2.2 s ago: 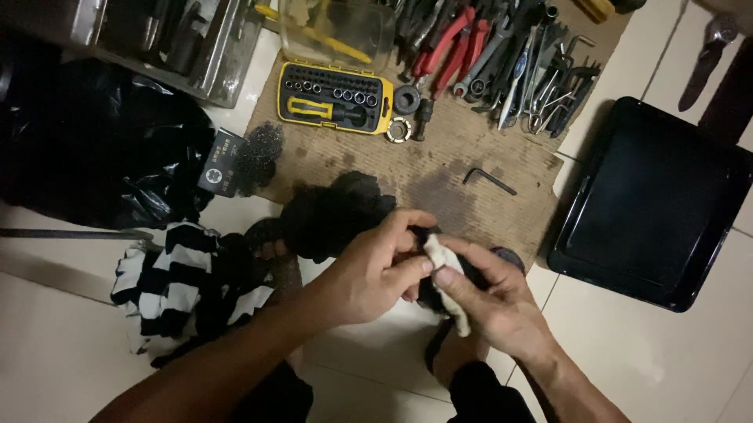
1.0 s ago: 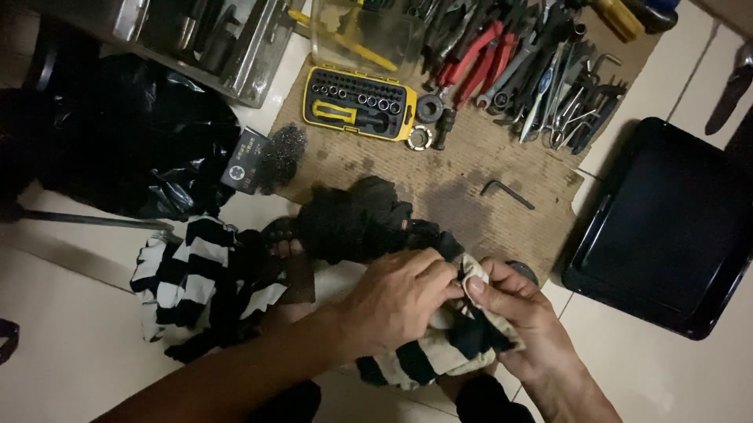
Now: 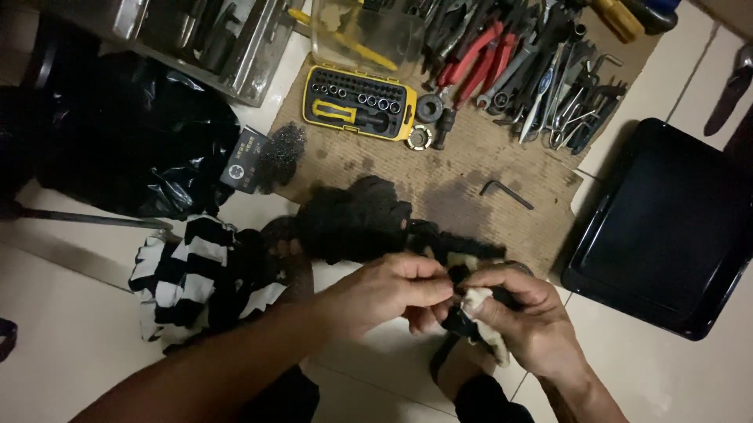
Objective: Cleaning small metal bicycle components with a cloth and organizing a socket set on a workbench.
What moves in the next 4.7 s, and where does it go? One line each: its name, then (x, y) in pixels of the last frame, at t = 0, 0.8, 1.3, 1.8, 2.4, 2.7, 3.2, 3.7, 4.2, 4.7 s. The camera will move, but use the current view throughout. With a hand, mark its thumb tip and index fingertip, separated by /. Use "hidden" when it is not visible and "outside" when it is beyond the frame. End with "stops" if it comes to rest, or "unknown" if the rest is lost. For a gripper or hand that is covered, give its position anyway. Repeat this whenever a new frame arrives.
black and cream striped wiping cloth: (474, 308) (478, 303) (475, 308) (442, 301) (444, 304) (443, 306) (441, 305) (441, 307) (440, 304) (442, 300)
small chrome socket: (456, 290) (454, 285) (410, 219) (376, 167) hidden hidden hidden (354, 98) stops
left hand: (451, 289)/(448, 305) (453, 275)/(453, 279) (469, 293)/(463, 298) (376, 166)/(372, 169) (334, 95)/(342, 94) (331, 100)/(357, 77) (354, 105)/(350, 104) (352, 90)/(349, 83) (341, 102)/(341, 79) (346, 96)/(335, 99)
right hand: (469, 300)/(467, 287) (477, 281)/(471, 267) (466, 296)/(469, 279) (463, 295)/(461, 298) (468, 302)/(467, 291) (469, 301)/(466, 292) (470, 299)/(466, 293) (467, 299)/(464, 293) (465, 294)/(461, 288) (469, 291)/(470, 279)

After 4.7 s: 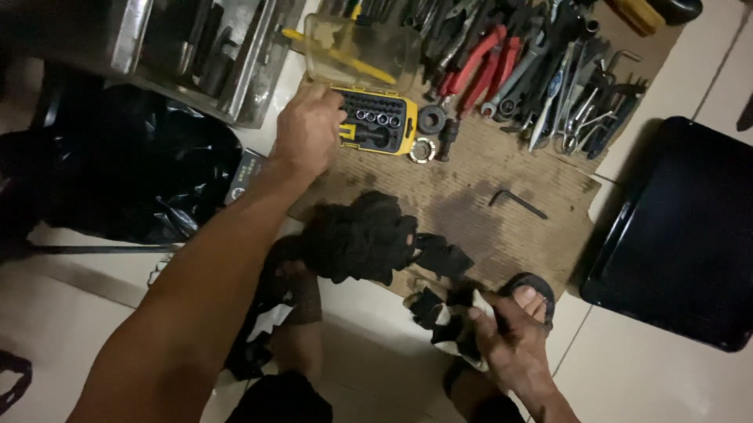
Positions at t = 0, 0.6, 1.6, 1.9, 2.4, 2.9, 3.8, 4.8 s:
black L-shaped hex key: (518, 200) (512, 200) (348, 127) (349, 130) hidden hidden hidden hidden
left hand: (343, 112)/(332, 117) (335, 120)/(335, 98) (317, 113)/(321, 102) (325, 129)/(319, 98) (339, 138)/(325, 93) (340, 141)/(326, 95) (341, 142)/(317, 99) (341, 150)/(330, 123)
right hand: (477, 312)/(478, 297) (539, 222)/(538, 203) (339, 146)/(349, 142) (342, 143)/(353, 143) (339, 143)/(339, 121) (364, 156)/(342, 123) (328, 123)/(324, 110) (334, 106)/(324, 115)

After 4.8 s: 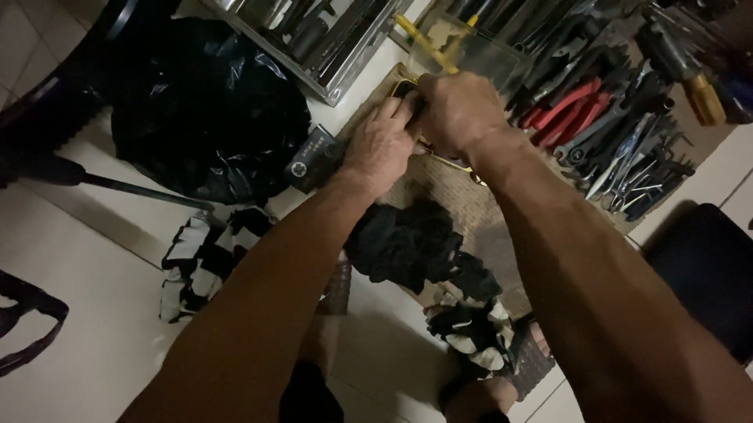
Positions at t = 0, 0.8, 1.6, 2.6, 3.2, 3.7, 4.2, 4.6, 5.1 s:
left hand: (421, 152)/(418, 122) (419, 146)/(426, 115) (420, 152)/(419, 95) (418, 148)/(408, 99) (415, 125)/(415, 93) (418, 132)/(417, 94) (417, 150)/(413, 98) (423, 147)/(416, 112) (416, 154)/(421, 112)
right hand: (447, 111)/(432, 117) (415, 104)/(427, 99) (429, 130)/(429, 107) (450, 105)/(445, 114) (424, 121)/(435, 91) (418, 158)/(415, 125) (434, 141)/(439, 125) (432, 153)/(454, 130) (426, 144)/(439, 138)

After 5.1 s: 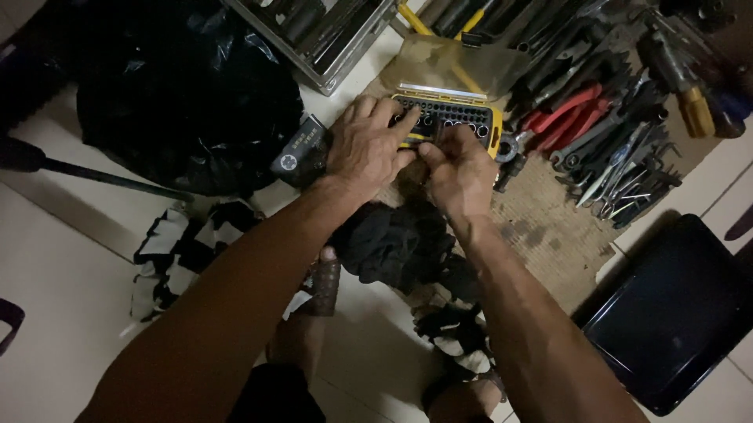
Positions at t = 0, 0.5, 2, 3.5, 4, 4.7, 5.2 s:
black and cream striped wiping cloth: (454, 338) (454, 338) (454, 338) (454, 338) (454, 338) (506, 320) (512, 319)
black L-shaped hex key: (437, 129) hidden hidden (480, 272) (535, 275) (554, 284) (572, 293)
yellow socket set case with clear lid: (442, 127) (445, 127) (425, 126) (448, 136) stops
small chrome socket: (427, 121) (427, 121) hidden hidden (506, 253) (546, 269) hidden
left hand: (413, 155)/(420, 111) (415, 158)/(418, 109) (416, 157)/(414, 107) (460, 281)/(462, 267) (494, 217)/(495, 216) (519, 240)/(514, 240) (564, 298)/(537, 299)
right hand: (425, 145)/(438, 139) (424, 148)/(433, 143) (431, 114)/(419, 104) (489, 286)/(486, 268) (545, 310)/(552, 285) (583, 318)/(577, 313) (548, 322)/(552, 309)

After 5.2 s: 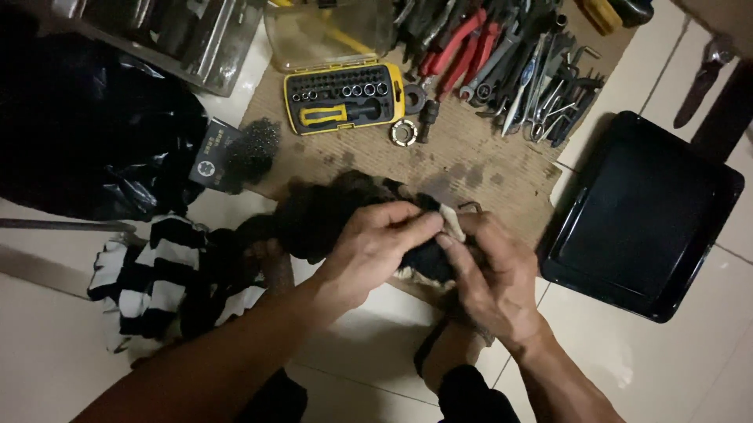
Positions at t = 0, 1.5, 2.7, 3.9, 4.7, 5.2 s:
black and cream striped wiping cloth: (433, 251) (453, 278) (457, 297) (458, 280) (451, 298) (461, 298)
left hand: (452, 213)/(442, 224) (452, 233)/(451, 235) (457, 244)/(458, 237) (450, 256)/(450, 226) (449, 258)/(443, 256) (448, 253)/(442, 251)
right hand: (439, 239)/(439, 225) (467, 243)/(467, 234) (476, 249)/(475, 247) (461, 263)/(458, 247) (455, 269)/(459, 254) (470, 256)/(466, 257)

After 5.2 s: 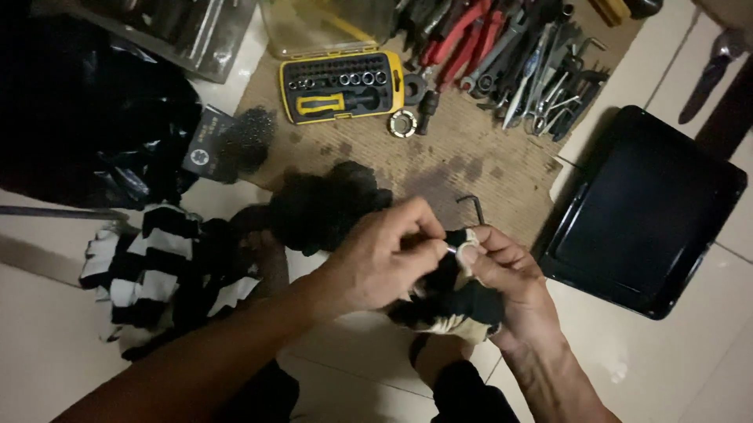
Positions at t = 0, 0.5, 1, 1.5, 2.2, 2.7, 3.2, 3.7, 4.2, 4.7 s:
black and cream striped wiping cloth: (455, 294) (441, 287) (453, 276) (444, 266) (429, 273) (429, 279) (427, 289) (444, 311) (430, 303) (429, 310)
small chrome socket: (451, 248) (447, 239) (434, 228) hidden hidden (430, 253) (438, 259) hidden hidden hidden
left hand: (443, 248)/(437, 246) (444, 231)/(440, 248) (429, 226)/(442, 222) (438, 246)/(455, 231) (429, 233)/(425, 236) (429, 236)/(434, 239) (430, 252)/(432, 245) (436, 259)/(438, 255) (427, 253)/(433, 264) (431, 264)/(439, 263)
right hand: (465, 251)/(461, 252) (453, 251)/(445, 241) (469, 246)/(471, 234) (445, 261)/(452, 241) (440, 255)/(440, 250) (440, 264)/(442, 243) (439, 266)/(444, 257) (452, 262)/(460, 265) (439, 271)/(440, 270) (439, 281)/(437, 279)

